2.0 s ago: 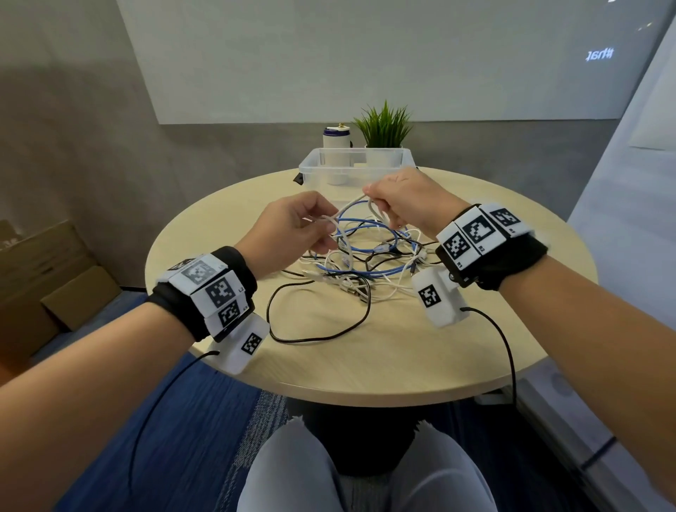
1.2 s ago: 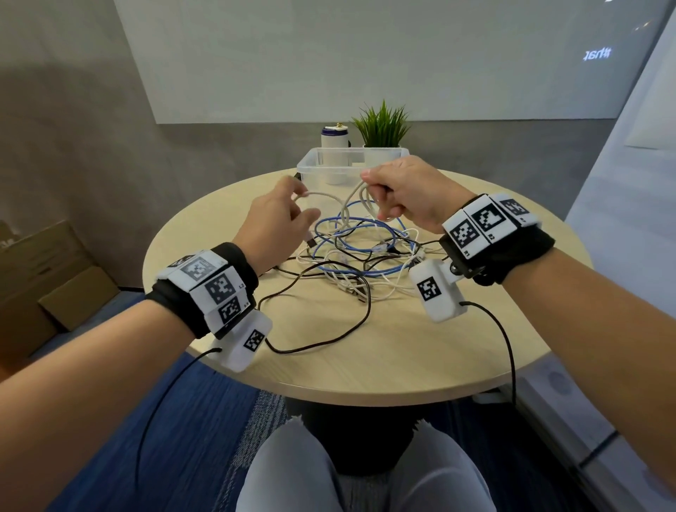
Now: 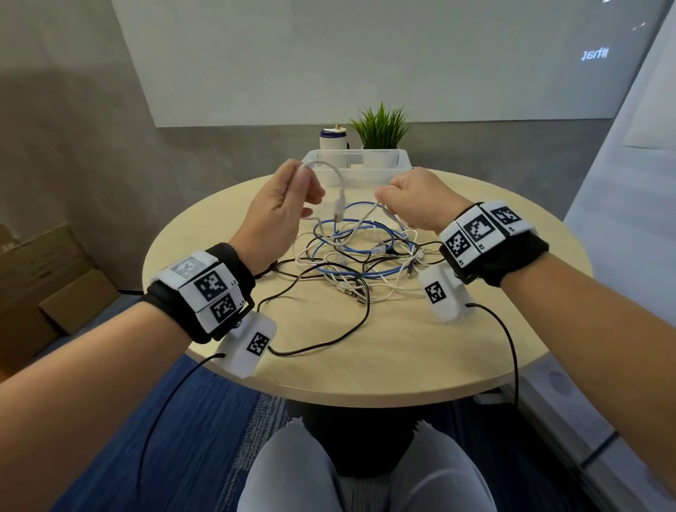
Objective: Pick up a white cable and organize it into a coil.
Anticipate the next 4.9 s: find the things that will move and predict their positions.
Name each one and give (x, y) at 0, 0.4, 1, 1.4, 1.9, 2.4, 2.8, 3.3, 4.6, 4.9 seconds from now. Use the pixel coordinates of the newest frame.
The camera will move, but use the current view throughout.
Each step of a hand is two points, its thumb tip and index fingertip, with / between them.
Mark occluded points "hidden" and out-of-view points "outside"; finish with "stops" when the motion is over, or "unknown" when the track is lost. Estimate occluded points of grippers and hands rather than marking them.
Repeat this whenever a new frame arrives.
white USB cable: (340, 195) (364, 196) (364, 162) (377, 161) (363, 200) (362, 189) (371, 172) (376, 155) (350, 203) (344, 203)
left hand: (305, 169)/(318, 186) (285, 189)/(275, 171) (316, 194)/(330, 203) (331, 241)/(344, 255) (335, 213)/(350, 220) (318, 218)/(325, 228) (328, 240)/(333, 253) (300, 218)/(309, 233) (343, 174)/(349, 193) (352, 222)/(354, 216)
right hand: (380, 189)/(392, 208) (373, 164)/(389, 184) (384, 139)/(385, 158) (400, 132)/(381, 129) (370, 183)/(363, 190) (365, 152)/(364, 191) (391, 138)/(383, 155) (400, 126)/(394, 146) (350, 168)/(340, 184) (349, 171)/(347, 193)

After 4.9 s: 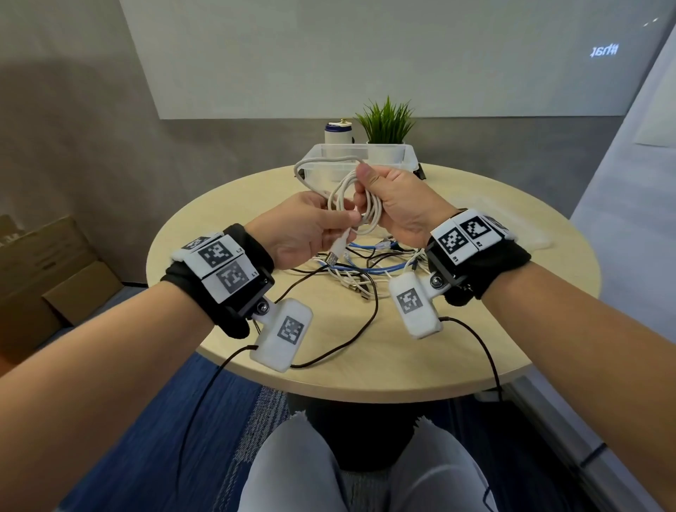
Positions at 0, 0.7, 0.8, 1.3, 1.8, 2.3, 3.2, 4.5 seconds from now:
white USB cable: (351, 197) (367, 174) (368, 180) (370, 169) (356, 191) (358, 188) (355, 187) (343, 208)
left hand: (358, 217)/(360, 210) (364, 260)/(361, 269) (352, 283)/(345, 286) (295, 196)/(284, 198) (317, 195)/(311, 195) (344, 195)/(359, 201) (332, 217)/(328, 217) (336, 223)/(345, 212)
right hand: (356, 165)/(353, 188) (378, 136)/(375, 158) (380, 140)/(376, 162) (385, 141)/(379, 157) (355, 165)/(347, 173) (362, 159)/(354, 167) (358, 152)/(357, 174) (337, 193)/(329, 198)

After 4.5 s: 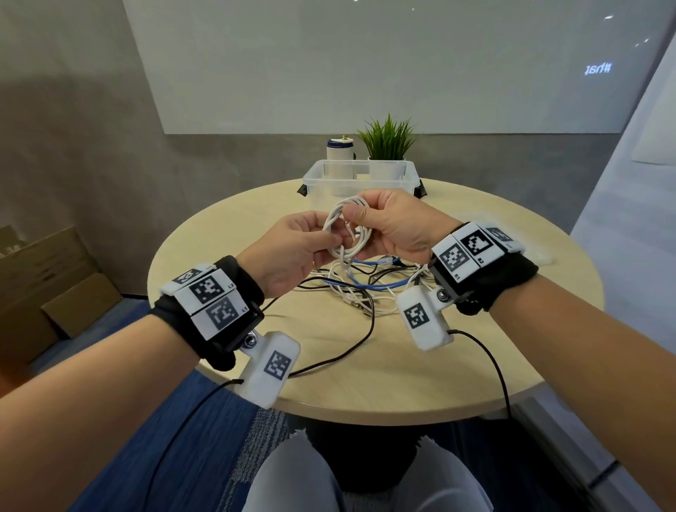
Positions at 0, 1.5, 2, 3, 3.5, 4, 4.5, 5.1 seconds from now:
white USB cable: (346, 226) (341, 247) (336, 225) (331, 232) (350, 233) (341, 236) (346, 241) (346, 247)
left hand: (339, 241)/(348, 230) (338, 205)/(351, 230) (317, 200)/(332, 211) (312, 218)/(322, 232) (341, 223)/(351, 233) (325, 217)/(334, 231) (331, 224)/(336, 231) (336, 237)/(320, 235)
right hand: (341, 211)/(332, 216) (337, 234)/(337, 232) (345, 206)/(345, 211) (346, 200)/(352, 200) (377, 224)/(377, 226) (365, 236)/(354, 239) (361, 234)/(353, 231) (353, 246)/(340, 241)

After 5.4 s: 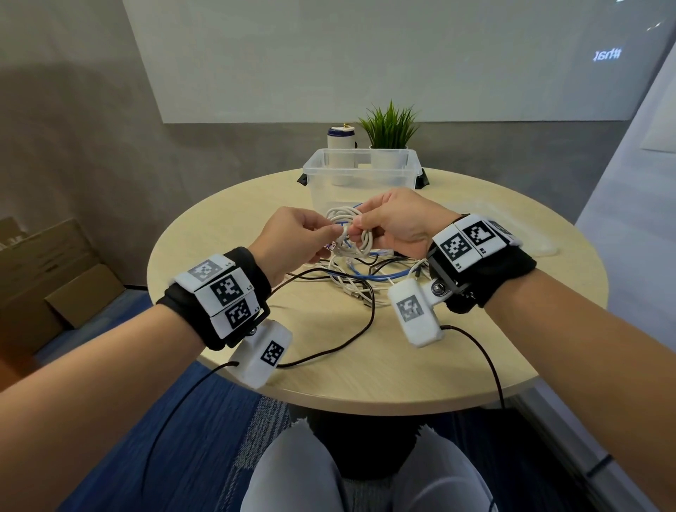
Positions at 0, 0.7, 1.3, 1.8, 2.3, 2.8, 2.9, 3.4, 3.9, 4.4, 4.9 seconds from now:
white USB cable: (348, 232) (347, 241) (342, 238) (340, 243) (340, 251) (334, 247) (329, 249) (340, 241) stops
left hand: (343, 224)/(341, 232) (332, 214)/(329, 219) (319, 182)/(321, 219) (330, 223)/(341, 230) (330, 233)/(339, 241) (317, 229)/(330, 236) (309, 230)/(322, 235) (310, 200)/(326, 213) (312, 201)/(321, 220) (333, 226)/(338, 225) (329, 228)/(325, 227)
right hand: (353, 226)/(349, 220) (348, 231)/(341, 237) (335, 224)/(342, 245) (330, 229)/(343, 241) (334, 229)/(355, 254) (331, 236)/(333, 255) (326, 241)/(336, 258) (340, 233)/(348, 251) (349, 226)/(353, 242) (344, 227)/(350, 241) (344, 234)/(337, 230)

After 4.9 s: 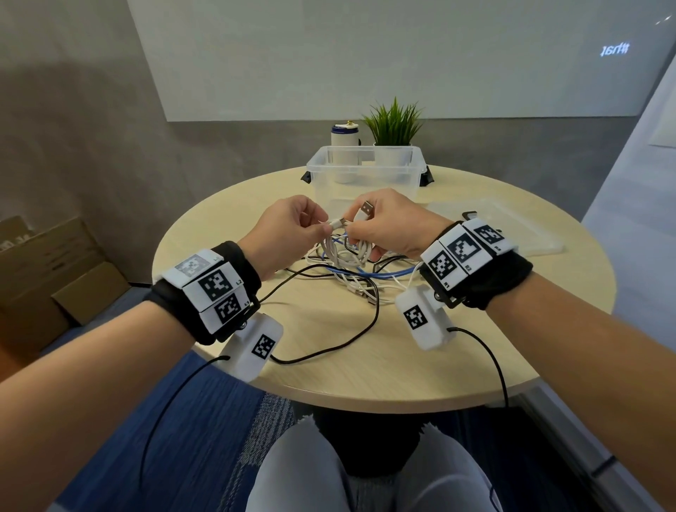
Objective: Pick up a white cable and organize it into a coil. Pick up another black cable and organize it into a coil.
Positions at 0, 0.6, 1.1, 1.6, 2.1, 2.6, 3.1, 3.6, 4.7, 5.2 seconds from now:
white USB cable: (344, 241) (344, 242) (343, 251) (344, 251) (343, 247) (342, 244) (342, 240) (338, 240) (263, 266) (280, 294)
long black USB cable: (344, 307) (344, 307) (344, 307) (344, 307) (344, 307) (344, 307) (344, 307) (344, 307) (313, 308) (317, 246)
left hand: (334, 226)/(329, 224) (330, 232)/(331, 234) (335, 250)/(330, 243) (334, 245)/(330, 240) (328, 237)/(324, 237) (329, 226)/(336, 239) (342, 225)/(329, 220) (321, 222)/(323, 230) (242, 260)/(243, 246) (268, 256)/(265, 253)
right hand: (348, 231)/(341, 228) (338, 238)/(333, 230) (340, 250)/(339, 237) (343, 249)/(338, 233) (341, 246)/(341, 226) (342, 239)/(340, 236) (333, 234)/(346, 241) (338, 243)/(338, 235) (335, 244)/(338, 252) (343, 196)/(337, 199)

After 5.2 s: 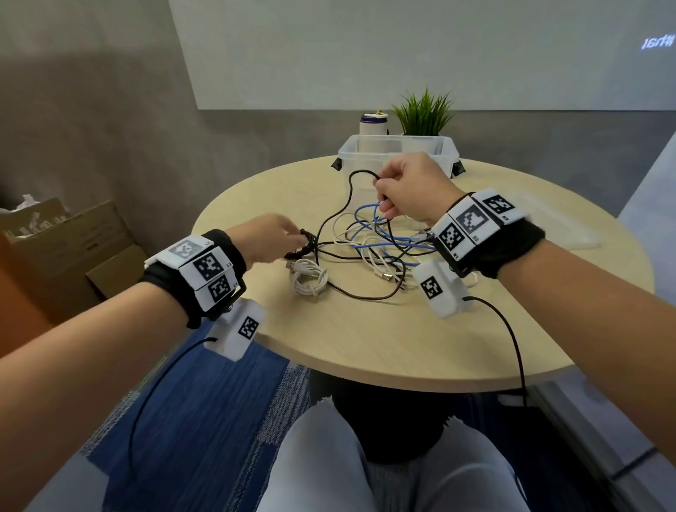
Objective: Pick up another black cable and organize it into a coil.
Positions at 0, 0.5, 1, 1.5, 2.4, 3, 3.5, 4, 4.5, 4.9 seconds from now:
long black USB cable: (354, 227) (364, 212) (384, 195) (399, 224) (399, 210) (415, 201) (427, 201) (422, 190) (407, 201) (403, 231)
left hand: (303, 237)/(299, 235) (347, 170)/(353, 181) (318, 168)/(329, 180) (393, 179)/(389, 174) (360, 162)/(368, 171) (400, 192)/(385, 201) (418, 263)/(402, 264) (396, 220)/(380, 221) (371, 175)/(370, 181) (385, 314)/(377, 304)
right hand: (379, 181)/(373, 183) (378, 210)/(378, 217) (430, 145)/(425, 145) (398, 189)/(398, 185) (426, 206)/(410, 199) (439, 153)/(435, 161) (455, 122)/(451, 129) (458, 129)/(455, 140) (424, 179)/(423, 186) (427, 201)/(419, 210)

